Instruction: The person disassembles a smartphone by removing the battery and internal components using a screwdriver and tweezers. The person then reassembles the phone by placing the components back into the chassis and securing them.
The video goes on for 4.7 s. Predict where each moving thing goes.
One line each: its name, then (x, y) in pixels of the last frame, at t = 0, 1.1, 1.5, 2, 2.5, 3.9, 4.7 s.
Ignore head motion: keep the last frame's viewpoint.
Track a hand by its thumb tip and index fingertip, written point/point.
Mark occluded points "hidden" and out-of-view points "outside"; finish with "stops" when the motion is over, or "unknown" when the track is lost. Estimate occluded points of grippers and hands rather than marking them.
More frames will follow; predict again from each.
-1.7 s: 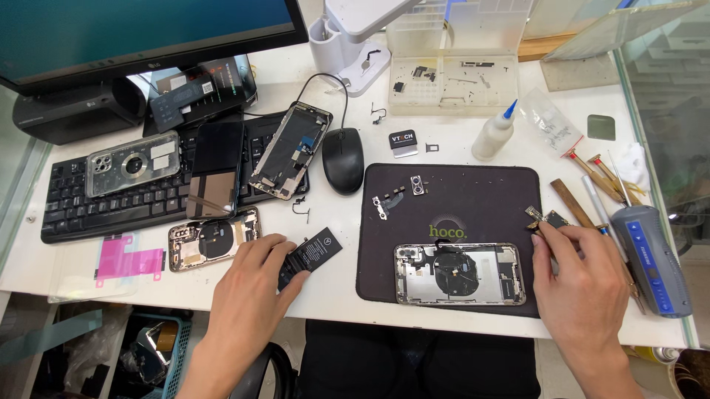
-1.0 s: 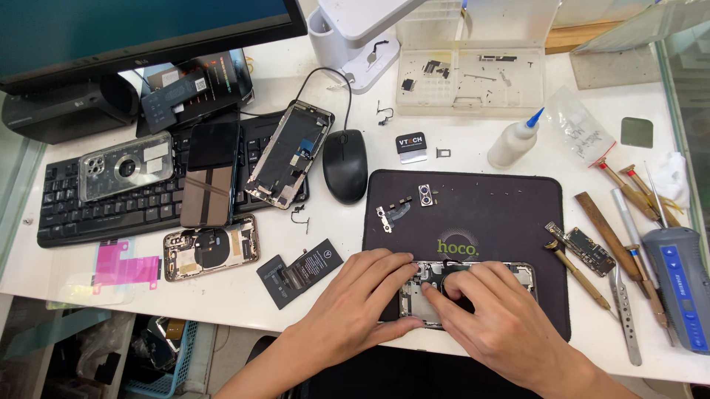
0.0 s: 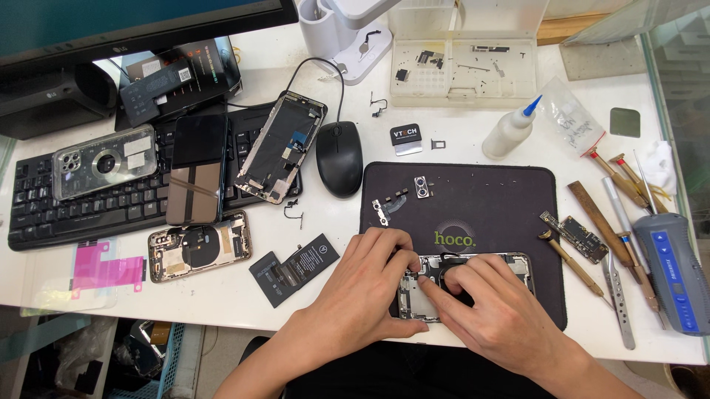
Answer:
right hand: (439, 310)/(425, 284) (437, 301)/(426, 280) (437, 300)/(428, 278) (436, 298)/(426, 276) (429, 293)/(417, 268) (435, 290)/(424, 267) (425, 296)/(415, 276)

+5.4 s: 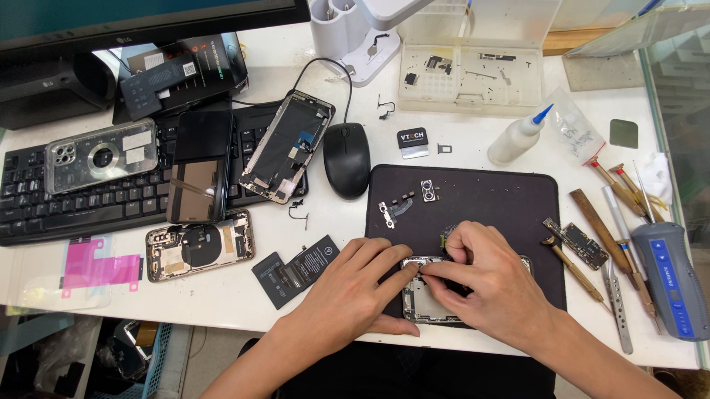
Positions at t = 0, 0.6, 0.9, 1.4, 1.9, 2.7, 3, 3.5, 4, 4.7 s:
right hand: (432, 282)/(427, 265) (427, 284)/(428, 272) (429, 278)/(429, 274) (428, 283)/(425, 271) (432, 285)/(426, 268) (432, 295)/(424, 279) (430, 293)/(421, 275) (433, 300)/(422, 276) (432, 315)/(425, 280) (437, 316)/(433, 279)

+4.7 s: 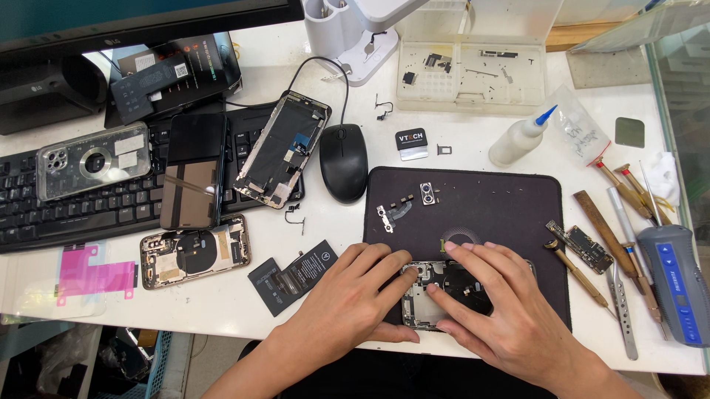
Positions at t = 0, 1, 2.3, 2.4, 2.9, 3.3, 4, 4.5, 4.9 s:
open silver phone chassis: (468, 295) (469, 302) (433, 326) (431, 319) (413, 320) (448, 331) (480, 317) (477, 299) (475, 299)
phone logic board: (585, 248) (585, 248) (585, 248) (585, 248) (585, 248) (585, 248) (585, 253) (579, 254) (473, 290)
left hand: (413, 342)/(411, 272) (411, 349)/(413, 278) (392, 359)/(379, 285) (391, 359)/(378, 290) (376, 356)/(365, 289) (392, 372)/(387, 302) (419, 364)/(415, 291) (419, 346)/(415, 275) (420, 346)/(416, 276)
right hand: (438, 326)/(433, 288) (436, 317)/(437, 272) (300, 279)/(279, 254) (278, 254)/(261, 229) (293, 255)/(272, 222) outside (582, 278)/(596, 251) (583, 276)/(596, 238) (486, 310)/(480, 276)

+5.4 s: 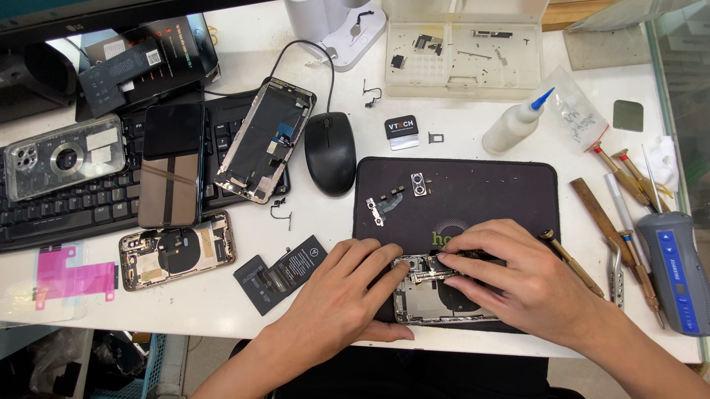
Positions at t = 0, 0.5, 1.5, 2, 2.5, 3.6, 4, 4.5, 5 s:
left hand: (407, 340)/(402, 267) (404, 340)/(400, 265) (405, 339)/(401, 264) (405, 339)/(402, 264) (412, 305)/(401, 270) (418, 295)/(407, 276) stops
right hand: (452, 286)/(443, 258) (446, 288)/(441, 262) (446, 291)/(434, 267) (441, 291)/(436, 265) (442, 293)/(436, 267) (474, 311)/(477, 293) (475, 311)/(463, 289) (462, 307)/(461, 291) (466, 314)/(451, 289)

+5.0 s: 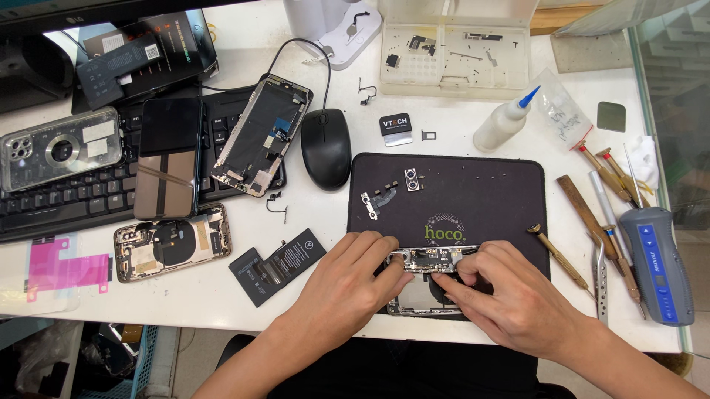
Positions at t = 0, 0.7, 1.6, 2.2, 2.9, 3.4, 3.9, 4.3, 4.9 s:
right hand: (453, 300)/(438, 276) (448, 302)/(446, 283) (442, 304)/(442, 273) (440, 305)/(439, 274) (442, 306)/(437, 281) (443, 306)/(444, 290) (427, 288)/(441, 280) (422, 285)/(437, 279) (422, 281)/(433, 269)

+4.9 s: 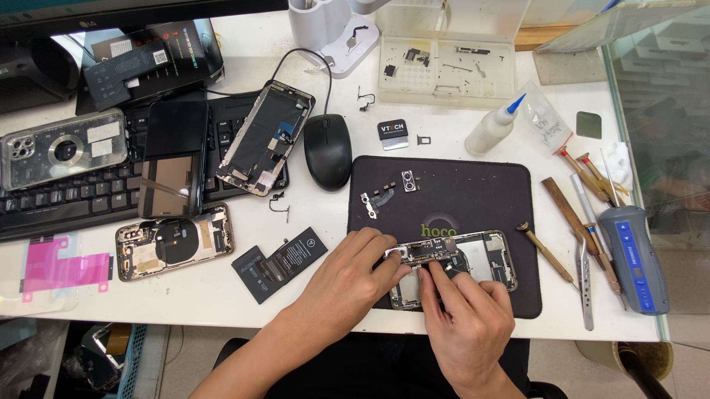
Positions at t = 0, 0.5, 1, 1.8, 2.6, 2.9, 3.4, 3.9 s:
right hand: (422, 273)/(432, 262) (423, 271)/(432, 262) (426, 277)/(432, 267) (468, 279)/(460, 260) (468, 273)/(473, 260) (474, 269)/(480, 256) (462, 268)/(469, 255) (448, 277)/(436, 254)

